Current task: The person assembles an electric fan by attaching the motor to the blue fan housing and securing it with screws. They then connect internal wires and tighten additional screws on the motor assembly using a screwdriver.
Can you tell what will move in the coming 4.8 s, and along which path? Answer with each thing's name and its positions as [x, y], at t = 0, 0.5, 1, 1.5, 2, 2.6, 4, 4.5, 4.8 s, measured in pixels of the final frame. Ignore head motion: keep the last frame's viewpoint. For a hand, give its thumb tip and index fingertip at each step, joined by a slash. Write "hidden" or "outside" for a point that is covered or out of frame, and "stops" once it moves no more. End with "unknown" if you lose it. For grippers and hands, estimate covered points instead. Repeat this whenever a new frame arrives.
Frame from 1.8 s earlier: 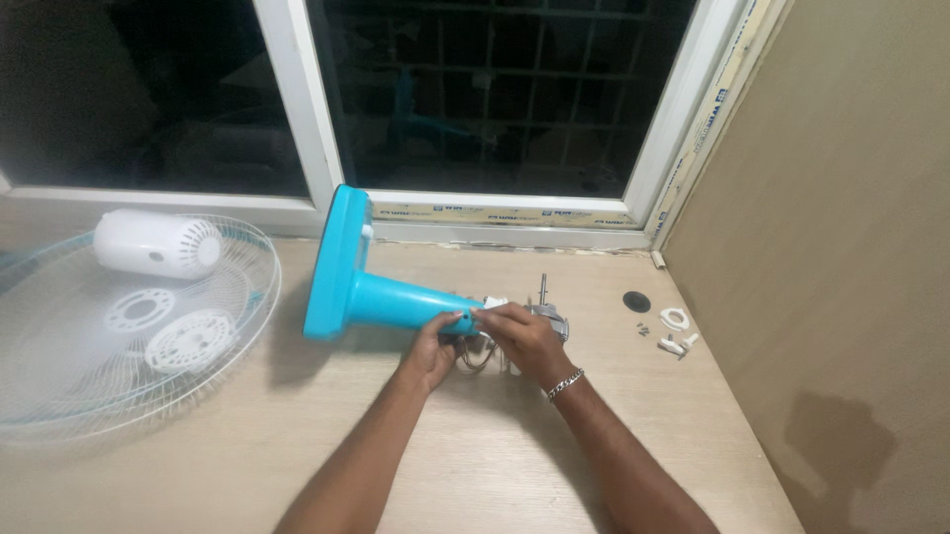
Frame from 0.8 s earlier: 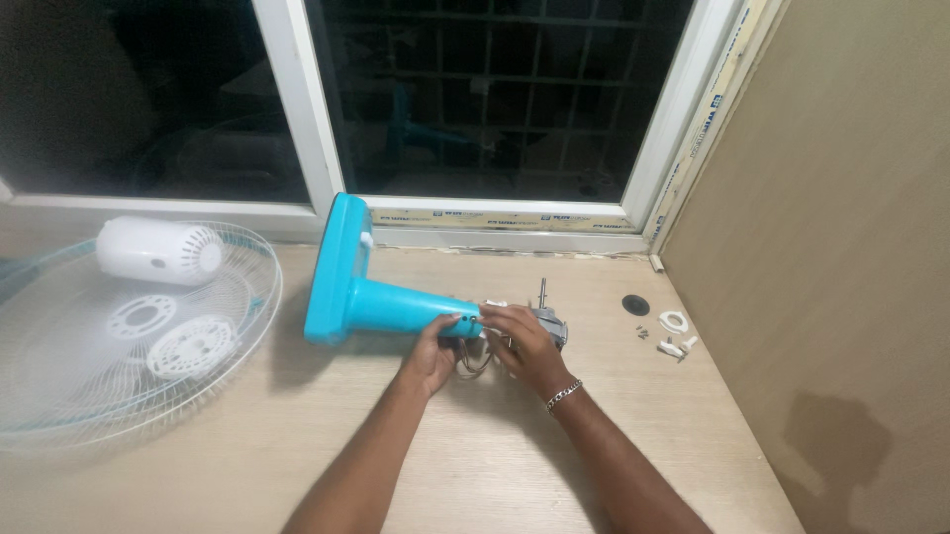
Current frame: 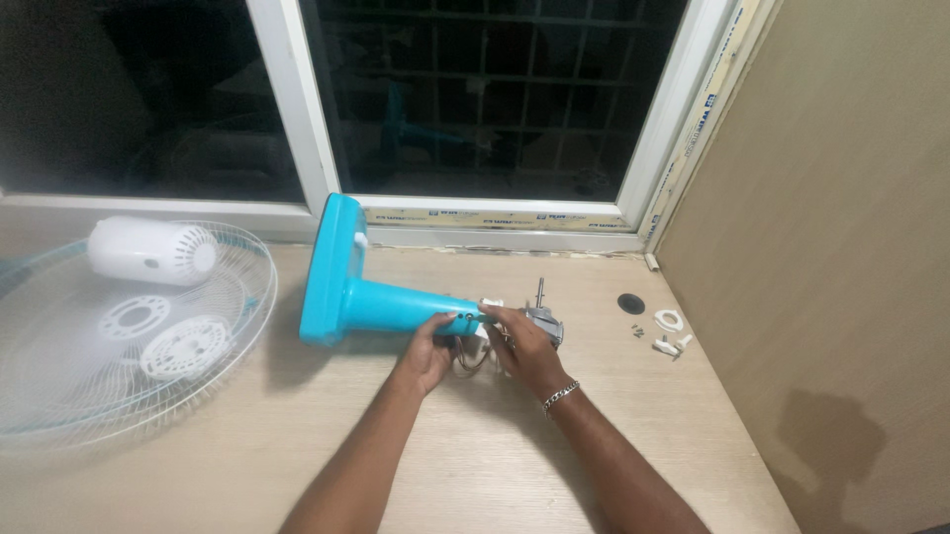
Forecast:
right hand: [487, 331]/[484, 307] [491, 333]/[484, 316] [479, 346]/[481, 326] [479, 336]/[478, 322] [487, 333]/[487, 310] [489, 338]/[487, 321] [495, 324]/[498, 297] [498, 331]/[491, 305] [490, 330]/[488, 305]

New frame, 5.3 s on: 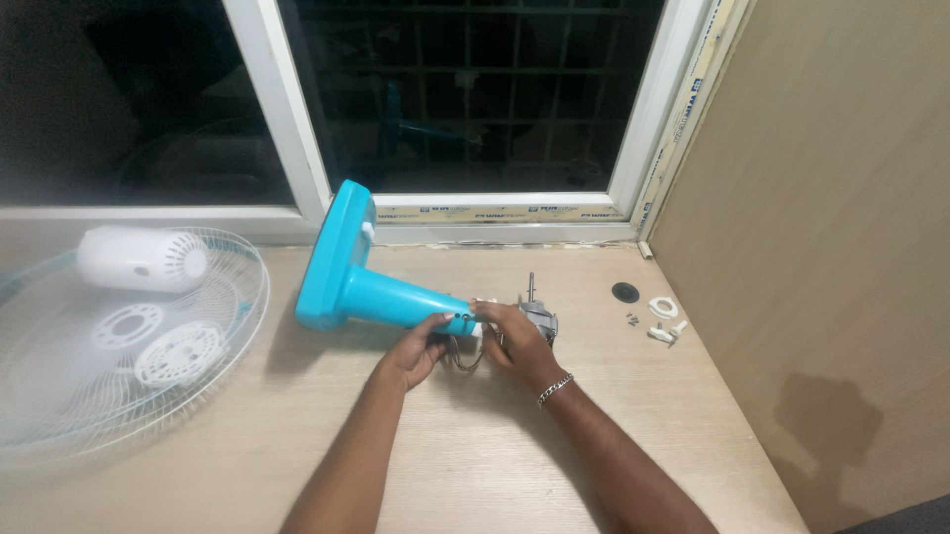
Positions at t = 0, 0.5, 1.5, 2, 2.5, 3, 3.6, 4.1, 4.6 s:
green-handled screwdriver: [494, 331] [503, 322] [519, 305] [528, 297] [529, 296] [503, 311] [471, 329] [505, 301] [526, 291]
left hand: [446, 316]/[451, 310] [447, 315]/[455, 310] [446, 309]/[453, 309] [446, 304]/[460, 320] [453, 304]/[455, 320] [451, 312]/[457, 322] [453, 322]/[466, 327] [457, 312]/[461, 331] [454, 337]/[449, 326]
right hand: [485, 329]/[475, 312] [475, 338]/[473, 314] [511, 297]/[502, 298] [515, 291]/[510, 296] [516, 290]/[512, 295] [474, 336]/[471, 325] [482, 334]/[467, 312] [487, 296]/[488, 285] [504, 288]/[500, 287]

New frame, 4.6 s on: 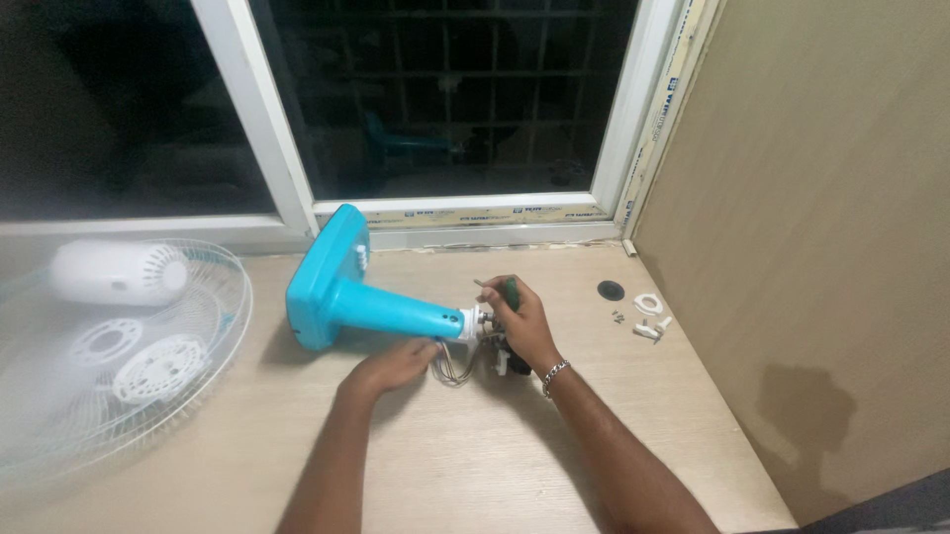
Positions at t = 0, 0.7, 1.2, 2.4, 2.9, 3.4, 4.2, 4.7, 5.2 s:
green-handled screwdriver: [511, 294] [468, 296] [462, 305] [462, 308] [468, 308] [474, 304] stops
long metal bolt: [479, 283] [441, 290] [438, 304] [444, 309] [444, 308] [449, 304] stops
left hand: [442, 342]/[437, 331] [426, 301]/[409, 286] [433, 312]/[411, 296] [437, 315]/[420, 300] [436, 312]/[416, 288] [440, 314]/[426, 289] [442, 314]/[441, 303] stops
right hand: [489, 291]/[486, 290] [457, 301]/[451, 286] [458, 313]/[449, 299] [462, 317]/[454, 302] [466, 314]/[455, 300] [467, 312]/[458, 298] [461, 310]/[461, 289] stops

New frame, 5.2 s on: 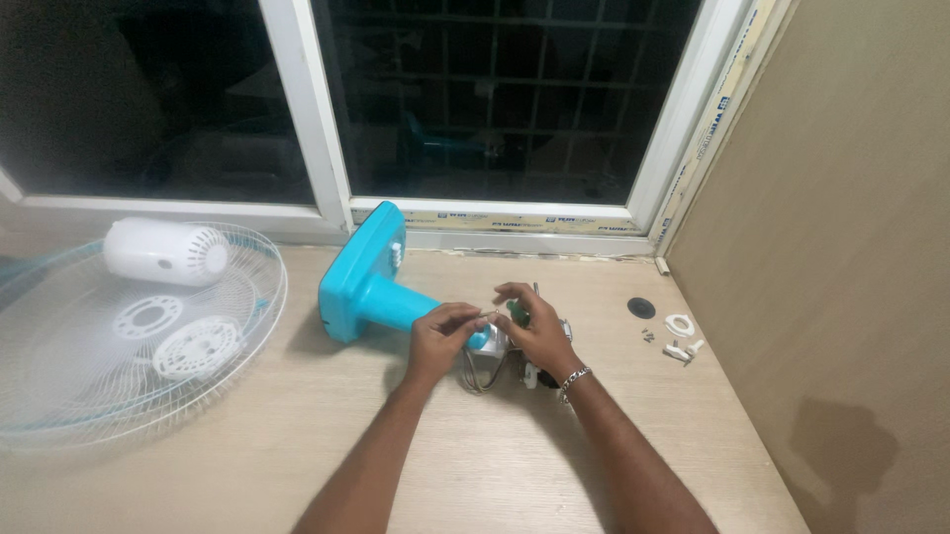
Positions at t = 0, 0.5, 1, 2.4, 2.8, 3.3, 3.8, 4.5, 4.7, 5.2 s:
right hand: [494, 316]/[500, 296] [501, 316]/[503, 301] [500, 316]/[500, 306] [499, 320]/[492, 320] [493, 324]/[491, 317] [495, 321]/[493, 314] [494, 324]/[491, 322] [494, 325]/[496, 314] [497, 328]/[491, 317] [496, 324]/[492, 321]

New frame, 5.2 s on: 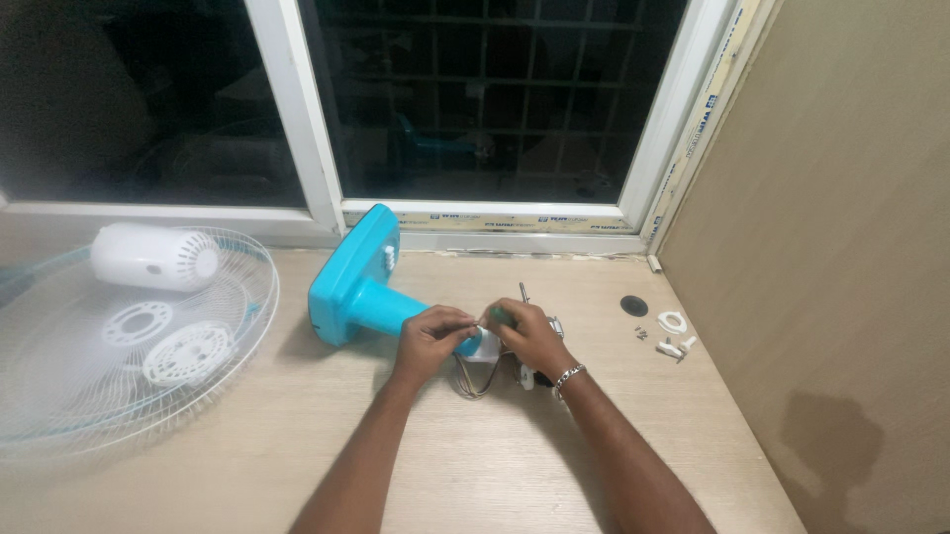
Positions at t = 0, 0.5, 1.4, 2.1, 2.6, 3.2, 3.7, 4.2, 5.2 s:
green-handled screwdriver: [502, 316] [498, 317] [503, 310] [505, 313] [635, 316] [706, 348] [705, 339] [576, 313] [562, 314]
long metal bolt: [478, 322] [478, 323] [479, 321] [484, 319] [617, 306] hidden hidden [706, 362] [706, 362]
left hand: [473, 333]/[474, 322] [472, 332]/[472, 320] [473, 332]/[473, 321] [478, 330]/[473, 313] [508, 355]/[497, 329] [499, 337]/[501, 320] [403, 306]/[368, 309] [418, 310]/[381, 300] [514, 376]/[502, 323]
right hand: [488, 324]/[484, 321] [488, 327]/[485, 314] [492, 317]/[491, 312] [493, 325]/[494, 315] [620, 323]/[630, 306] [698, 362]/[713, 354] [693, 341]/[706, 347] [535, 338]/[569, 319] [530, 346]/[550, 316]

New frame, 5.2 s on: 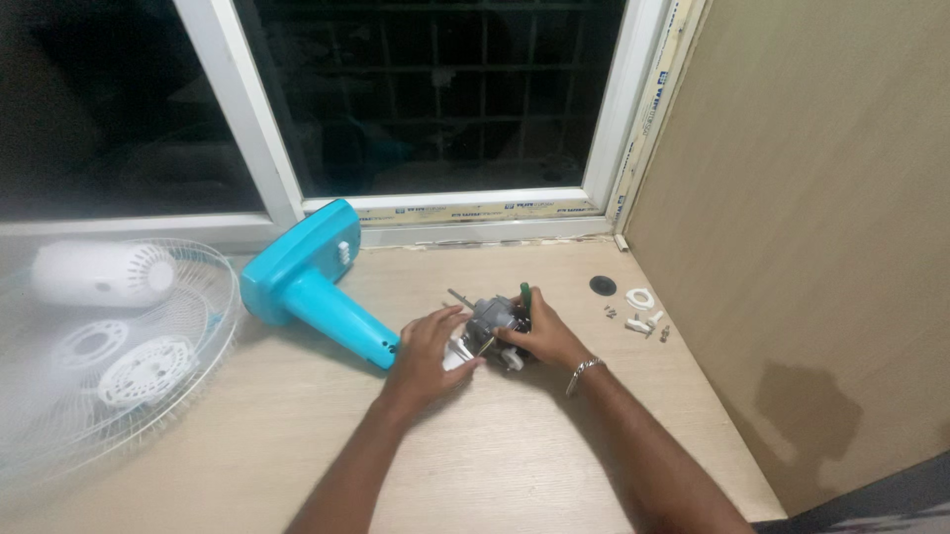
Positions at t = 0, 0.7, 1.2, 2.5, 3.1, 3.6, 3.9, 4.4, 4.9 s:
fan motor with white bracket: [496, 328] [496, 323] [477, 319] [479, 314] [476, 310] [478, 318] stops
green-handled screwdriver: [525, 298] [533, 326] [514, 336] [533, 312] [547, 316] [538, 322] [538, 326] stops
left hand: [481, 363]/[464, 312] [478, 364]/[480, 329] [470, 337]/[447, 309] [482, 335]/[447, 298] [482, 338]/[470, 311] [475, 351]/[480, 328] stops
right hand: [495, 332]/[514, 302] [514, 380]/[515, 320] [494, 353]/[503, 319] [505, 332]/[513, 306] [529, 317]/[534, 310] [519, 321]/[533, 313] [520, 323]/[534, 315] [517, 329]/[531, 319] [517, 333]/[532, 321]

